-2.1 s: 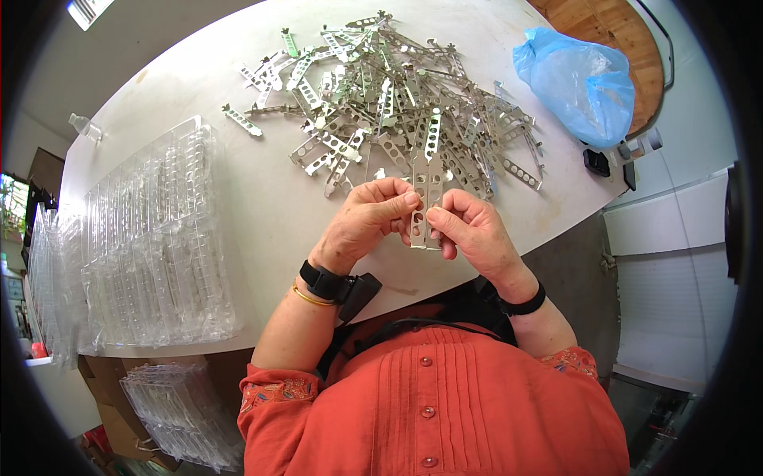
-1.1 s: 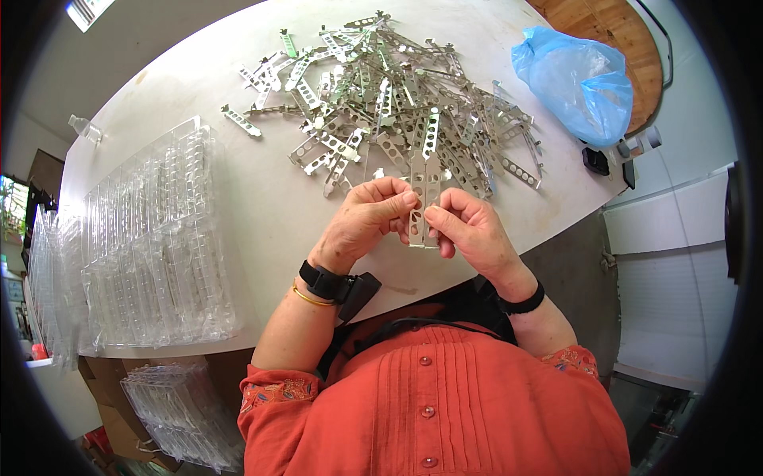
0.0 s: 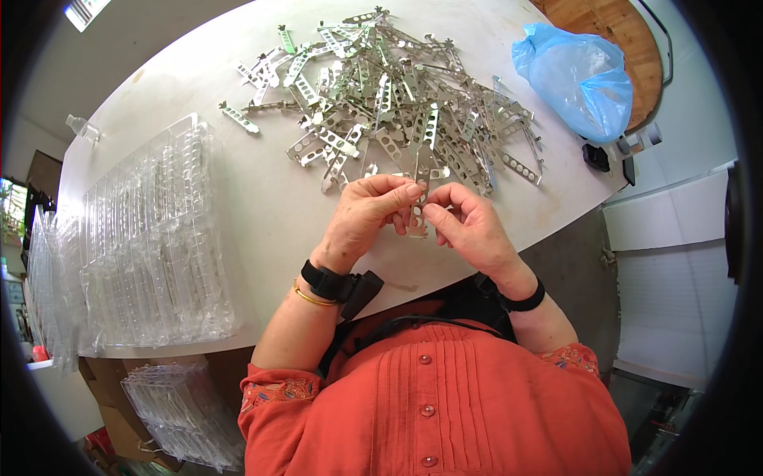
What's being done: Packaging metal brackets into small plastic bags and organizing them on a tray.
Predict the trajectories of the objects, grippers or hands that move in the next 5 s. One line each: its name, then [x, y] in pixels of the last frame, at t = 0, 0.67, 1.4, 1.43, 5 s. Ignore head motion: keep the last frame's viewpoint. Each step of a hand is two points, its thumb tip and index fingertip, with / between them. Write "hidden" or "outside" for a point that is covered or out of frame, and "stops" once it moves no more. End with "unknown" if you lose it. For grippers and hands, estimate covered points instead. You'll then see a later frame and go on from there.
perforated metal bracket: [422, 198] [432, 198] [439, 197] [439, 197] [429, 203]
left hand: [412, 189]/[421, 191] [415, 188]/[414, 187] [412, 183]/[416, 187] [410, 181]/[415, 187] [402, 176]/[412, 181]
right hand: [429, 209]/[426, 208] [436, 206]/[437, 215] [442, 202]/[442, 207] [442, 203]/[442, 208] [433, 211]/[431, 216]

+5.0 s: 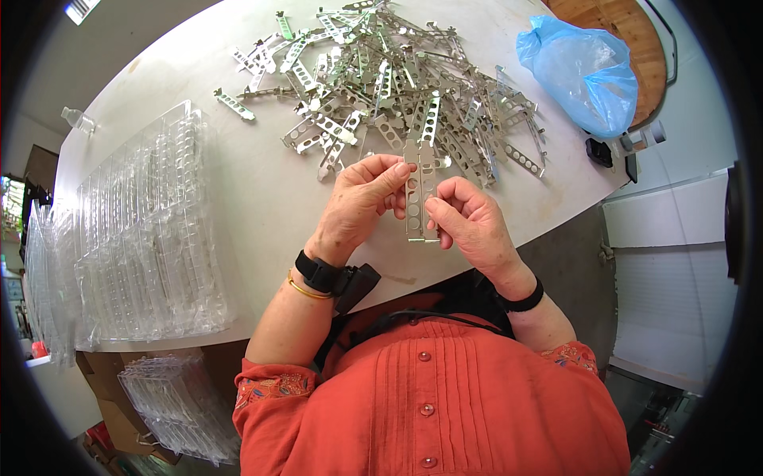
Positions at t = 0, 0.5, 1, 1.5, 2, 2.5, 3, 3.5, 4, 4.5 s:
perforated metal bracket: [429, 193] [428, 193] [428, 193] [429, 193] [443, 186] [444, 184] [432, 193] [423, 195] [420, 198] [422, 202]
left hand: [402, 164]/[412, 170] [401, 166]/[411, 169] [402, 166]/[411, 171] [402, 166]/[410, 171] [392, 157]/[395, 168] [403, 166]/[399, 167] [412, 176]/[405, 171] [412, 173]/[409, 171] [421, 182]/[411, 173] [425, 188]/[415, 178]

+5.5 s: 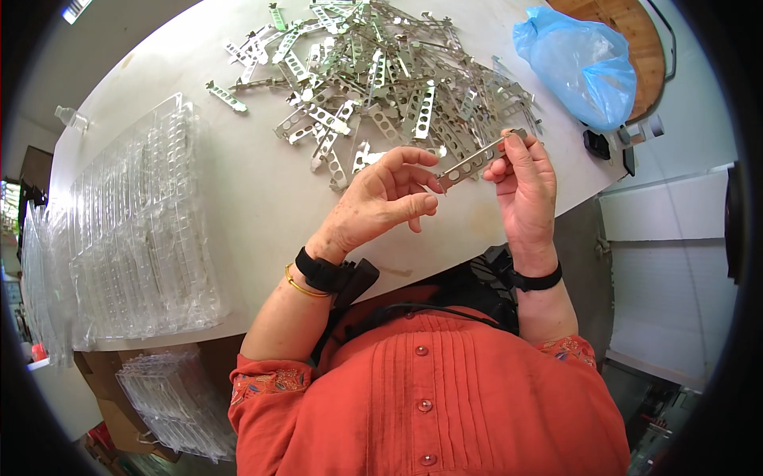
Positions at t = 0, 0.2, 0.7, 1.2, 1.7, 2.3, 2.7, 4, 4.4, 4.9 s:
perforated metal bracket: [473, 163] [467, 165] [461, 158] [459, 156] [453, 156] [447, 159] [443, 158] [444, 164] stops
perforated metal bracket: [475, 161] [468, 163] [462, 155] [461, 153] [454, 153] [448, 155] [445, 155] [445, 160] stops
left hand: [434, 199]/[435, 162] [434, 199]/[437, 166] [425, 186]/[425, 157] [423, 182]/[423, 155] [418, 177]/[420, 154] [414, 172]/[412, 158] [411, 169]/[411, 163] [412, 172]/[412, 165] [418, 171]/[408, 149] [412, 170]/[410, 155]
right hand: [518, 139]/[508, 139] [510, 142]/[500, 140] [507, 146]/[499, 139] [505, 145]/[495, 133] [499, 146]/[490, 139] [483, 157]/[479, 148] [485, 159]/[474, 147] [482, 167]/[477, 155] stops

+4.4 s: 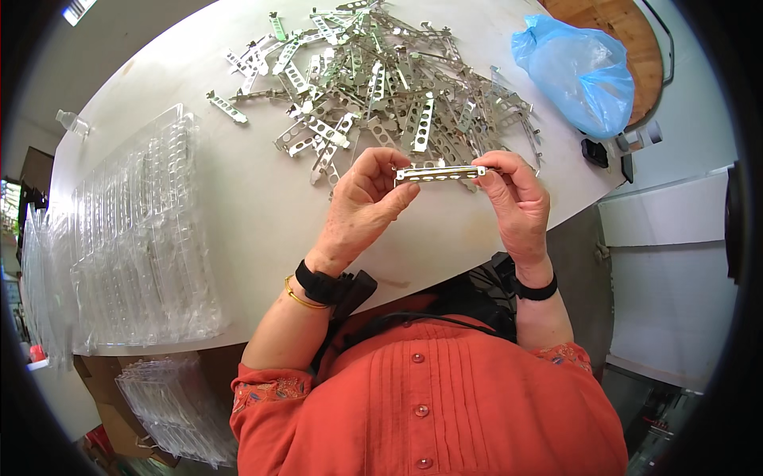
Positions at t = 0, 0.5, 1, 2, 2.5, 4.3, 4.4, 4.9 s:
perforated metal bracket: [441, 175] [437, 177] [441, 184] [442, 180] [419, 204] [403, 186] stops
perforated metal bracket: [442, 171] [438, 173] [443, 182] [445, 178] [422, 203] [405, 185] stops
left hand: [416, 185]/[407, 162] [411, 184]/[409, 168] [410, 190]/[413, 180] [413, 191]/[404, 149] [425, 215]/[427, 197] [401, 192]/[407, 205] stops
right hand: [484, 176]/[480, 164] [480, 179]/[475, 167] [464, 191]/[468, 178] [467, 188]/[474, 179] [443, 210]/[448, 202] [561, 73]/[557, 69] [560, 74]/[557, 70] [555, 69]/[550, 65]

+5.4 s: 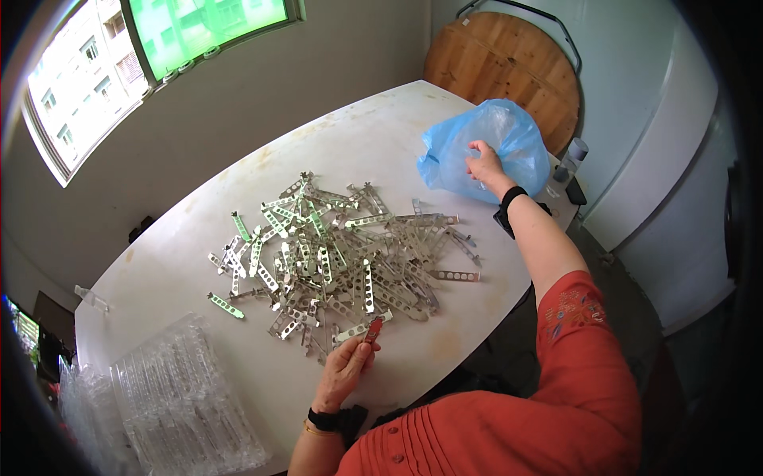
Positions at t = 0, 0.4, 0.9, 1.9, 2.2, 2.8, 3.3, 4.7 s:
perforated metal bracket: [370, 338] [370, 340] [371, 336] [374, 333] [372, 334] [340, 323] [335, 322] [348, 328]
perforated metal bracket: [371, 337] [371, 339] [372, 335] [374, 332] [373, 333] [341, 322] [336, 321] [349, 326]
small clear plastic bag: hidden hidden [487, 154] [395, 327] [389, 340] [390, 318] [390, 315] [397, 302]
left hand: [367, 345]/[377, 350] [368, 346]/[378, 350] [369, 344]/[379, 348] [371, 340]/[383, 338] [369, 339]/[380, 339] [339, 327]/[354, 328] [335, 327]/[351, 329] [349, 332]/[361, 335]
right hand: [467, 160]/[468, 148] [467, 161]/[468, 160] [484, 150]/[485, 154] [407, 317]/[410, 318] [401, 334]/[404, 329] [432, 299]/[434, 299] [437, 299]/[437, 297] [450, 275]/[444, 269]

